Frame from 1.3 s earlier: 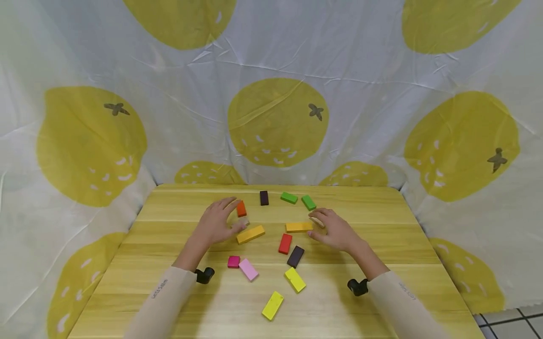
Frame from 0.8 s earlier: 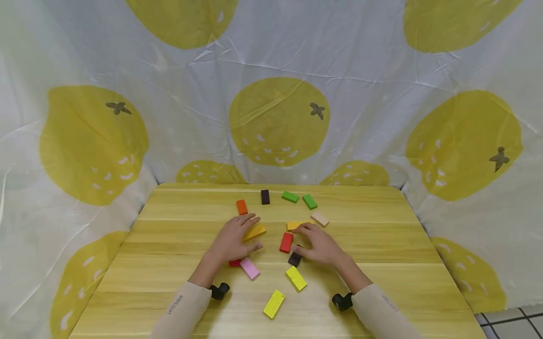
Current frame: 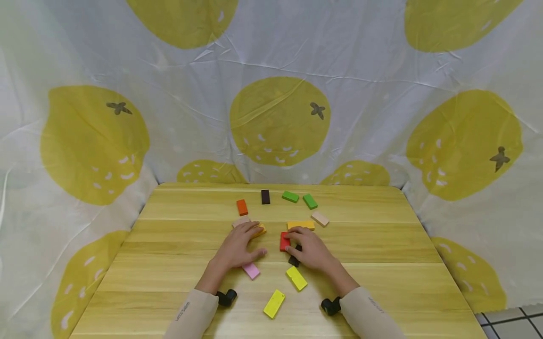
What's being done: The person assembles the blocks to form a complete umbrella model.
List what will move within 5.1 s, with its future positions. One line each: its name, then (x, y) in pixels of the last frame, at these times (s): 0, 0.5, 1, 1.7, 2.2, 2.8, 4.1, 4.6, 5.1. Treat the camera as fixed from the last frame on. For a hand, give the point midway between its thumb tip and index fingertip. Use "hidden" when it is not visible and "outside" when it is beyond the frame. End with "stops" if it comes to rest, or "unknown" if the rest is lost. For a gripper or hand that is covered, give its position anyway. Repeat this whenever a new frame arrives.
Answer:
dark brown block: (294, 261) (294, 261) (294, 261) (294, 261) (295, 255) (292, 255) (281, 255) stops
left hand: (259, 240) (256, 242) (257, 240) (272, 235) stops
right hand: (279, 243) (275, 240) (275, 238) (284, 240) (294, 252) (290, 256) (278, 252) stops

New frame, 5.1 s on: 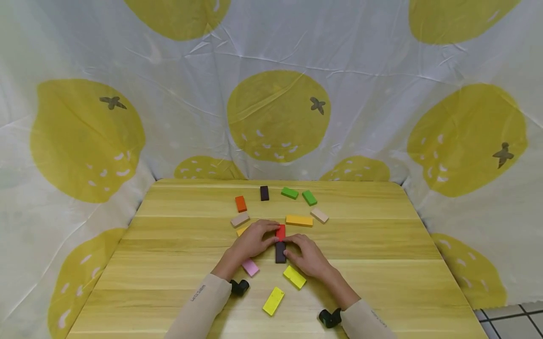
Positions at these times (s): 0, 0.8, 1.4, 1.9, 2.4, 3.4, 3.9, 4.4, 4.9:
bright yellow block: (294, 277) (294, 277) (294, 277) (294, 278) (289, 280) (281, 274) stops
right hand: (278, 247) (280, 248) (288, 267) (287, 279) (283, 279) (275, 277) (276, 270) stops

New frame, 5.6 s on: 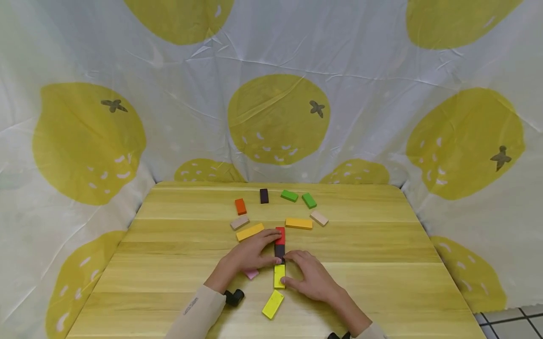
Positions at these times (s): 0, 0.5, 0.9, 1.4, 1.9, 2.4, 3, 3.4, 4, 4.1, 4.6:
right hand: (276, 269) (284, 259) (295, 242) (294, 228) (290, 228) (284, 226) (280, 230) (279, 232) (277, 232) (277, 233) (276, 241)

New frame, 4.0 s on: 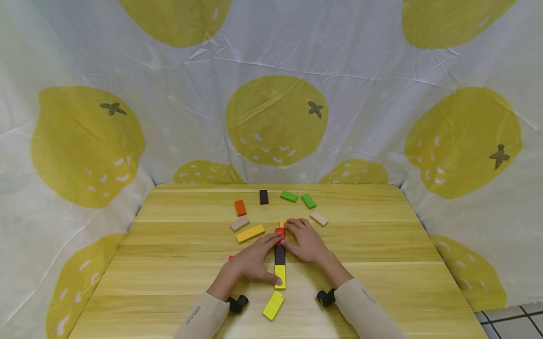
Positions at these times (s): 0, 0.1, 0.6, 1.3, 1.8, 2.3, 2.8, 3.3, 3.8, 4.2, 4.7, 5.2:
long orange-yellow block: (250, 233) (250, 233) (250, 233) (250, 233) (250, 233) (250, 233) (250, 233) (251, 233) (251, 233) (257, 229) (264, 225) (268, 224)
right hand: (277, 233) (277, 233) (275, 242) stops

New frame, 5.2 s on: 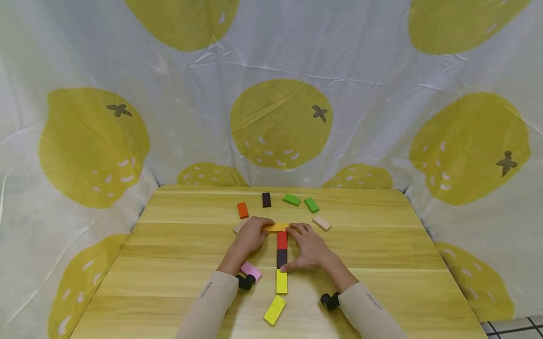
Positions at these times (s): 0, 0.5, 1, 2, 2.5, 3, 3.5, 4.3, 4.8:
left hand: (265, 228) (267, 229) (272, 234) (276, 242) (279, 253) stops
right hand: (277, 248) (278, 248) (278, 248) (280, 241) (283, 240) (285, 240) (286, 240) (300, 234) (313, 229)

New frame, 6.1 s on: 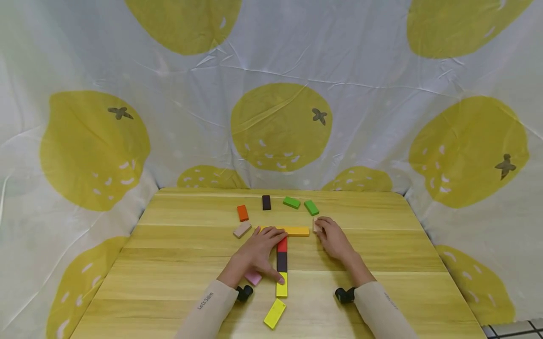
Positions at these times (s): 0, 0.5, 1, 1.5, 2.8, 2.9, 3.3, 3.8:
right hand: (311, 227) (307, 228) (306, 228) (305, 229) (305, 226) (306, 224) (308, 219) (304, 216)

